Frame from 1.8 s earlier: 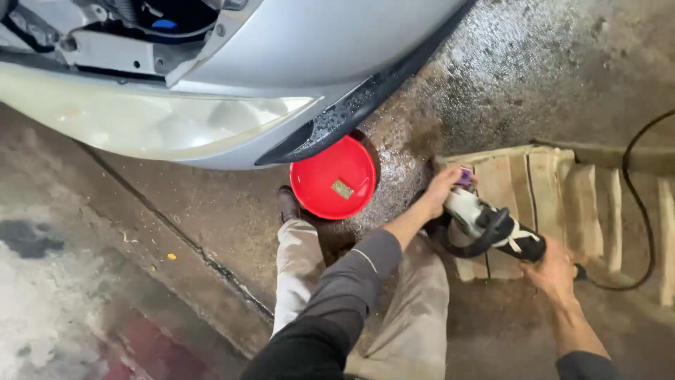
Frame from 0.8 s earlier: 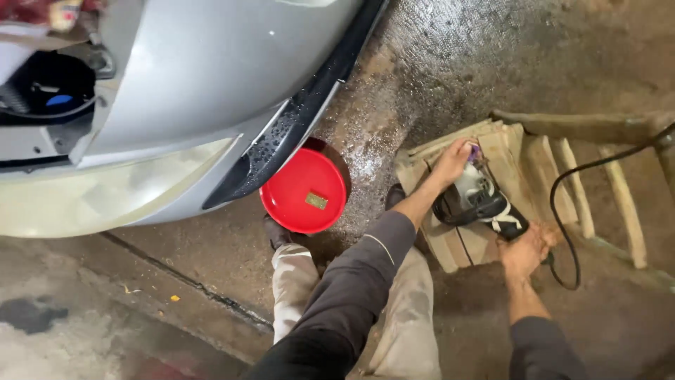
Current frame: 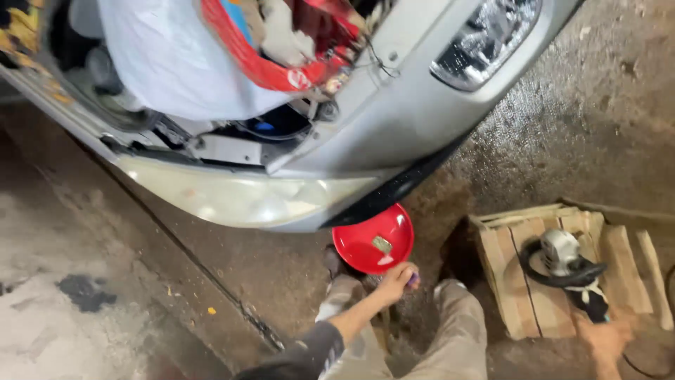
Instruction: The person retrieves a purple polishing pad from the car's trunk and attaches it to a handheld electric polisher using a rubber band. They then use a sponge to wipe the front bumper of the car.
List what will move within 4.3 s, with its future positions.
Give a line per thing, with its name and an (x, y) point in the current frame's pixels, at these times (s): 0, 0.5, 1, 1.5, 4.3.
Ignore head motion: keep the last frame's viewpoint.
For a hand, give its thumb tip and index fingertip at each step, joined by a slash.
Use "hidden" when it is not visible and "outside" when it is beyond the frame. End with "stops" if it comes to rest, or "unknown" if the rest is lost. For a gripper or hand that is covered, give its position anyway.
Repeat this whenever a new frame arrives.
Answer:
handheld electric polisher: (570, 270) (565, 270) (566, 219) (564, 164) (564, 164)
small purple polishing pad: (412, 279) (361, 217) (432, 10) hidden hidden
left hand: (414, 268)/(420, 273) (358, 215)/(367, 209) (436, 6)/(439, 9) outside outside
right hand: (573, 315)/(629, 314) (558, 263)/(597, 284) (554, 207)/(594, 208) outside outside

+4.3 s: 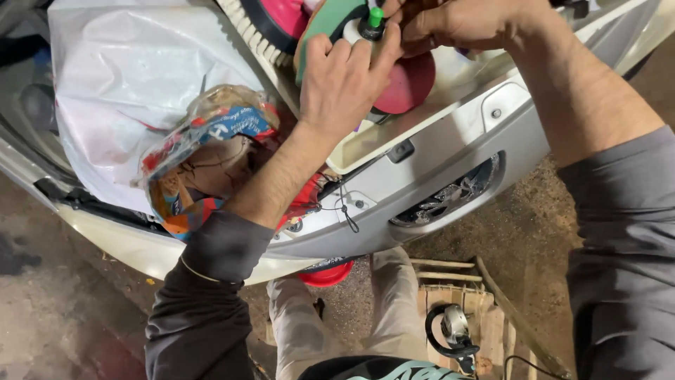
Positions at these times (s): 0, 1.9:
white bottle with green cap: (365, 34) (341, 146)
red and black backing disc: (406, 80) (444, 36)
left hand: (387, 68)/(392, 23) outside
right hand: (406, 36)/(392, 42) (461, 17)/outside

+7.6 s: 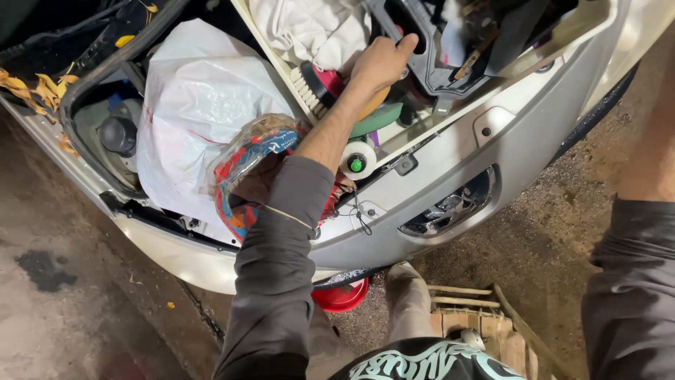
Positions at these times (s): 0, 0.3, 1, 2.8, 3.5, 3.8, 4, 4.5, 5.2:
small purple polishing pad: hidden hidden (377, 161) (336, 312) (317, 312) (306, 321) stops
metal hex adapter: hidden hidden (395, 151) (349, 304) (327, 319) (315, 325) (313, 324) (311, 336) (318, 329)
dark plastic toolbox: (475, 42) (476, 56) (440, 108) hidden hidden hidden hidden hidden hidden
left hand: (414, 35)/(395, 66) (418, 49)/(396, 66) (377, 120)/(407, 128) (334, 314)/(344, 307) (314, 313)/(319, 303) (301, 325)/(307, 311) (302, 322)/(307, 312) (305, 324)/(308, 315) (304, 327)/(308, 319)

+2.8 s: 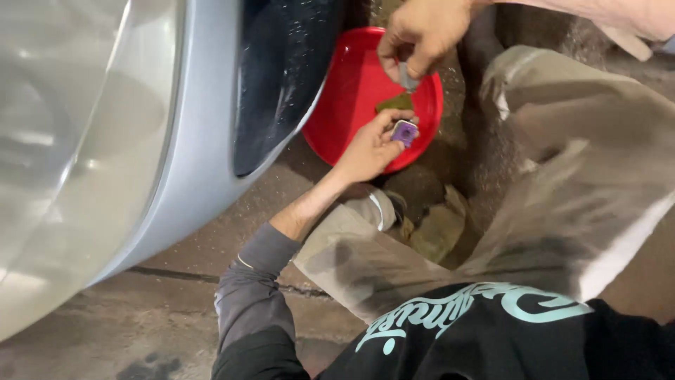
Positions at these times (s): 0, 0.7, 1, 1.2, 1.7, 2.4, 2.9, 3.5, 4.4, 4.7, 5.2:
small purple polishing pad: (404, 133) (331, 150) (326, 196) (324, 188) (335, 185) (341, 193) (352, 195) (356, 194) (366, 178) (345, 208) (354, 221)
metal hex adapter: (407, 76) (370, 142) (358, 184) (350, 186) (364, 217) (377, 184) (381, 186) (379, 222) (389, 170) (369, 195) (375, 201)
left hand: (404, 139)/(411, 108) (327, 162)/(307, 124) (325, 216)/(301, 173) (323, 208)/(307, 175) (337, 205)/(320, 179) (341, 214)/(324, 187) (355, 218)/(339, 184) (361, 216)/(343, 183) (352, 213)/(344, 162) (305, 224)/(352, 155) (300, 245)/(357, 161)
right hand: (399, 34)/(390, 44) (372, 146)/(364, 136) (363, 187)/(358, 173) (357, 189)/(350, 177) (372, 217)/(363, 213) (382, 195)/(379, 170) (375, 196)/(383, 168) (379, 219)/(378, 214) (382, 186)/(384, 163) (368, 202)/(365, 187) (372, 211)/(372, 204)

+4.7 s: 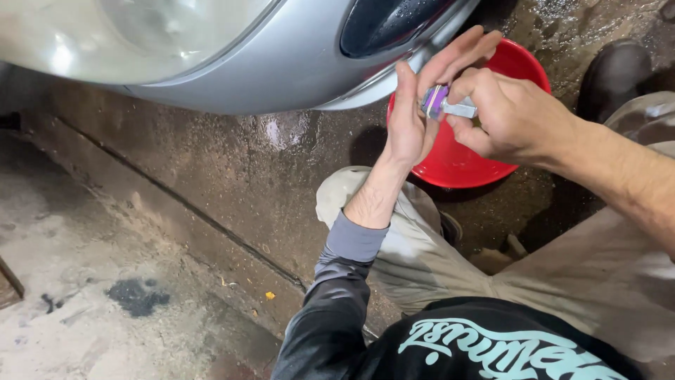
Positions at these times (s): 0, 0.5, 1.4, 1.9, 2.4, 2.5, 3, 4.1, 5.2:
small purple polishing pad: (433, 101) (434, 123) (388, 161) (370, 161) (377, 154) (377, 153) (387, 152) (447, 89) (566, 68)
metal hex adapter: (459, 109) (458, 127) (410, 157) (393, 152) (407, 146) (406, 145) (407, 154) (469, 91) (592, 90)
left hand: (400, 71)/(472, 31) (385, 90)/(477, 32) (353, 163)/(370, 80) (333, 173)/(332, 89) (327, 162)/(354, 70) (320, 152)/(360, 69) (355, 121)/(400, 73) (451, 102)/(455, 68) (550, 102)/(570, 56)
right hand: (453, 120)/(461, 94) (451, 138)/(454, 130) (408, 163)/(411, 148) (398, 158)/(392, 145) (407, 159)/(406, 132) (408, 160)/(405, 132) (408, 165)/(404, 141) outside outside

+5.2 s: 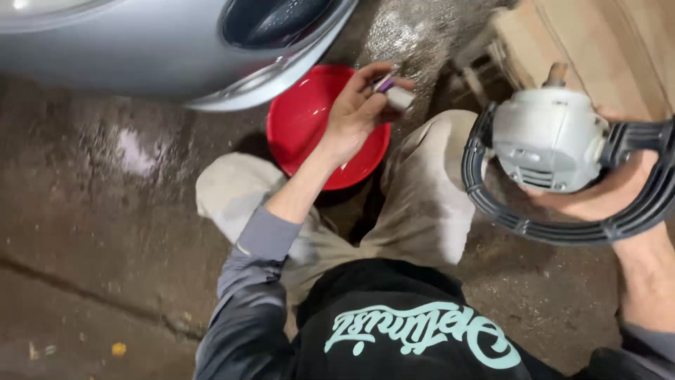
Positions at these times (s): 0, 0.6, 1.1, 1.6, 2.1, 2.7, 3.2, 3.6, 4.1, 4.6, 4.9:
handheld electric polisher: (570, 158) (336, 228) (339, 208) (400, 177) (419, 186) (403, 182) (395, 194) (393, 194) (386, 194) (401, 189) (416, 185)
small purple polishing pad: (385, 82) (281, 180) (278, 169) (275, 147) (289, 165) (286, 158) (297, 170) (295, 166) (298, 164) (297, 165) (293, 161)
metal hex adapter: (400, 98) (293, 193) (289, 183) (287, 165) (297, 187) (293, 179) (302, 186) stops
left hand: (378, 103)/(387, 76) (274, 195)/(296, 163) (280, 178)/(286, 154) (284, 153)/(284, 131) (294, 176)/(295, 150) (290, 163)/(295, 144) (297, 176)/(312, 157) (284, 161)/(306, 153) (291, 170)/(304, 152) (297, 177)/(302, 155) (292, 173)/(300, 148)
right hand: (533, 188)/(592, 115) (373, 202)/(358, 191) (389, 220)/(380, 152) (448, 161)/(459, 131) (459, 140)/(467, 130) (457, 141)/(473, 135) (462, 127)/(478, 154) (451, 137)/(471, 154) (447, 134)/(460, 148) (458, 148)/(473, 151) (464, 147)/(468, 124)

